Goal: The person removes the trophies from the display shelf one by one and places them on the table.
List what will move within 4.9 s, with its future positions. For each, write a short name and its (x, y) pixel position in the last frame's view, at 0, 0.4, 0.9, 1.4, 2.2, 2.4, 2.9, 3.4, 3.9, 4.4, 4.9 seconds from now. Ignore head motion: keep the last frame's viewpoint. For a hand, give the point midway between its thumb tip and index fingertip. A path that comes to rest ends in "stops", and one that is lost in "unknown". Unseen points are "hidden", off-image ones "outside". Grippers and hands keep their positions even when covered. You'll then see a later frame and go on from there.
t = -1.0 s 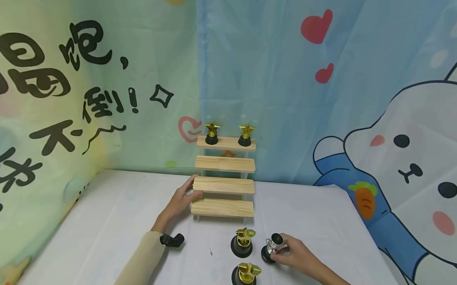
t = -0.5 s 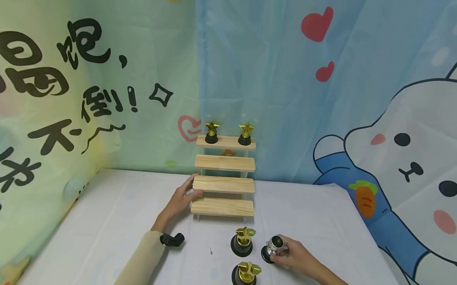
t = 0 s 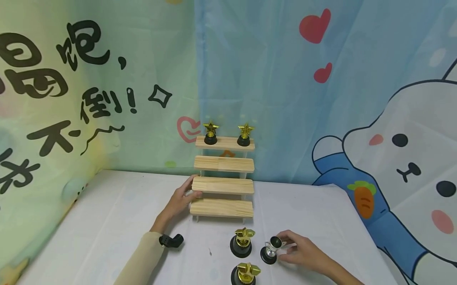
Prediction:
gold star trophy with black base: (245, 135) (245, 135) (245, 135) (245, 135) (243, 135) (243, 135) (249, 140) (255, 164) (275, 198) (289, 240) (295, 257)
right hand: (283, 242) (293, 197) (272, 154) (260, 138) (252, 138) (251, 139) (256, 145) (262, 167) (279, 199) (291, 238) (295, 254)

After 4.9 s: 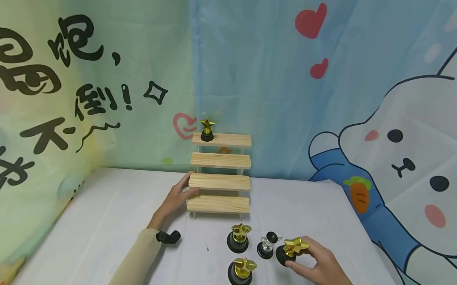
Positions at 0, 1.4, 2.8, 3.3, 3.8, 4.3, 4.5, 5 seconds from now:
gold star trophy with black base: (291, 252) (275, 273) stops
right hand: (291, 249) (277, 268) (268, 155) (239, 131) (228, 128) (219, 128) stops

